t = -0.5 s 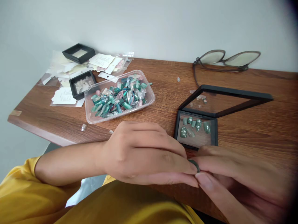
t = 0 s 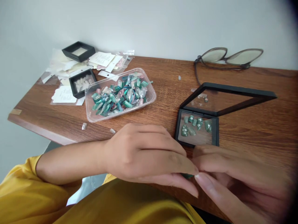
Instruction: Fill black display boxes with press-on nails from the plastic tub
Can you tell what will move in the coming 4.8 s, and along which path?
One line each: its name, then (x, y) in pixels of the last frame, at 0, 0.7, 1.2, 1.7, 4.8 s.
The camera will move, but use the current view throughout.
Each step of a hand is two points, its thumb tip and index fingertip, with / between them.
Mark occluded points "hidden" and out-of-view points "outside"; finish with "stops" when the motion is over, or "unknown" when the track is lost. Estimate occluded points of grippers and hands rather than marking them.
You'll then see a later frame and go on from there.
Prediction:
left hand: (186, 179)/(194, 169) (196, 190)/(197, 168) (188, 188)/(192, 166) (237, 222)/(216, 165) (178, 151)/(178, 142)
right hand: (197, 165)/(197, 185) (196, 168)/(202, 189) (191, 163)/(199, 190) (192, 168)/(205, 190) unknown

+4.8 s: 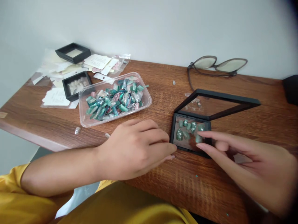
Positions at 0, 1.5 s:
left hand: (173, 156)/(173, 147) (166, 157)/(159, 154)

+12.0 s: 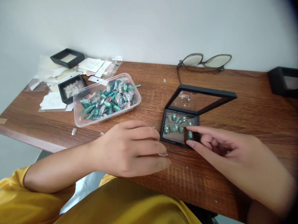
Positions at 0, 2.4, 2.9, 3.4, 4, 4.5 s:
black display box with green nails: (182, 124) (177, 124) (176, 123) (182, 147) (188, 144) (177, 143)
left hand: (166, 164)/(167, 160) (164, 143)/(172, 132) (164, 141)/(172, 129) (175, 157)/(179, 137) (174, 154)/(184, 145) (162, 149)/(174, 137)

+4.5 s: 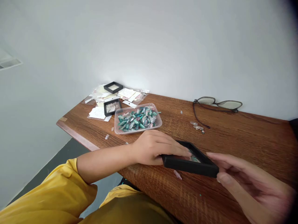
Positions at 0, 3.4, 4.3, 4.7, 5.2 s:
black display box with green nails: (190, 159) (110, 87) stops
empty black display box: hidden outside (206, 125) (219, 131) (223, 140)
right hand: (215, 173)/(209, 158) (292, 151)/(292, 146) (290, 131)/(241, 121) (226, 149)/(218, 145) (239, 142)/(226, 152)

